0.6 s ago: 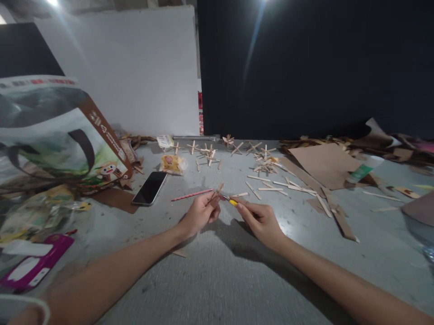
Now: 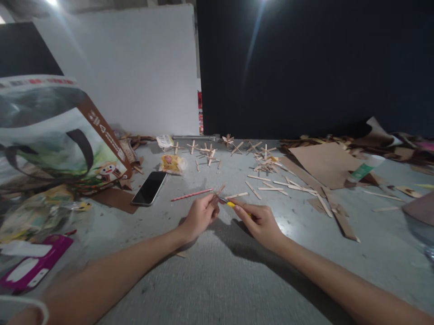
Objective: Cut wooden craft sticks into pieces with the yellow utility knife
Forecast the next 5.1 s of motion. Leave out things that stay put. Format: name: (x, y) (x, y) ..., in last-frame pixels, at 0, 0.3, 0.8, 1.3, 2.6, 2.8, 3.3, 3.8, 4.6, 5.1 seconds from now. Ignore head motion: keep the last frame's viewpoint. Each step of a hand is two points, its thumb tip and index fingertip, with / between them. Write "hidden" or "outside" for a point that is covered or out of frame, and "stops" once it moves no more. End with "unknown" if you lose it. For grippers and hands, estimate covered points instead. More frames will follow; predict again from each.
left hand: (221, 196)/(216, 210) (220, 196)/(216, 210) (220, 196)/(216, 212) (219, 197)/(219, 207) (218, 196)/(218, 208) (216, 197)/(216, 208) (213, 202)/(216, 209) (215, 202)/(220, 208) (215, 204)/(215, 209) (214, 207)/(217, 210)
right hand: (235, 208)/(227, 203) (236, 208)/(226, 204) (236, 209)/(227, 203) (237, 208)/(227, 204) (237, 204)/(229, 215) (236, 205)/(230, 217) (234, 208)/(225, 210) (234, 206)/(226, 213) (233, 207)/(226, 217) (233, 205)/(228, 218)

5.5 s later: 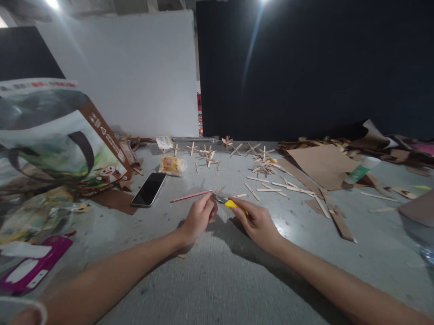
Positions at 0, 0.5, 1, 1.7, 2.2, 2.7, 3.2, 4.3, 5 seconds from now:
left hand: (217, 196)/(213, 208) (220, 201)/(220, 208) (214, 192)/(214, 195) (218, 199)/(216, 204) (220, 202)/(219, 210) (220, 202)/(218, 210) (219, 203)/(219, 211) (222, 201)/(220, 213) (222, 198)/(220, 209)
right hand: (234, 208)/(226, 203) (237, 207)/(231, 206) stops

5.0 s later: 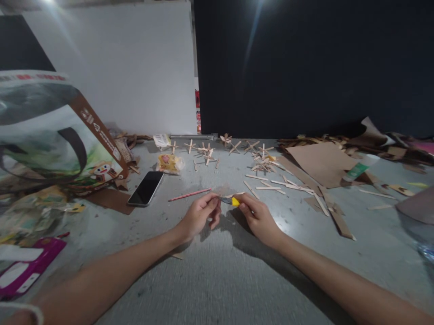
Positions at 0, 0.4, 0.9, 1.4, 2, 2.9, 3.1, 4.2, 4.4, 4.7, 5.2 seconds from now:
right hand: (238, 203)/(231, 206) (239, 202)/(228, 201) (239, 202)/(227, 200) (238, 202)/(227, 200) (239, 202)/(227, 200) (239, 202)/(226, 199) (239, 202)/(226, 198) (238, 202)/(226, 199) (239, 202)/(227, 201) (238, 203)/(228, 200) (238, 201)/(232, 200)

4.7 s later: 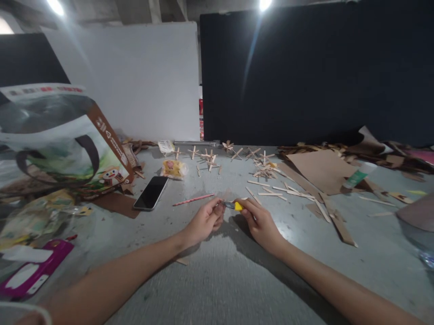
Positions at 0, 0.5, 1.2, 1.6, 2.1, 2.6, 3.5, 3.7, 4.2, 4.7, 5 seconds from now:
yellow utility knife: (239, 207) (240, 205) hidden hidden hidden (360, 244) (242, 208) (242, 209) (239, 210) stops

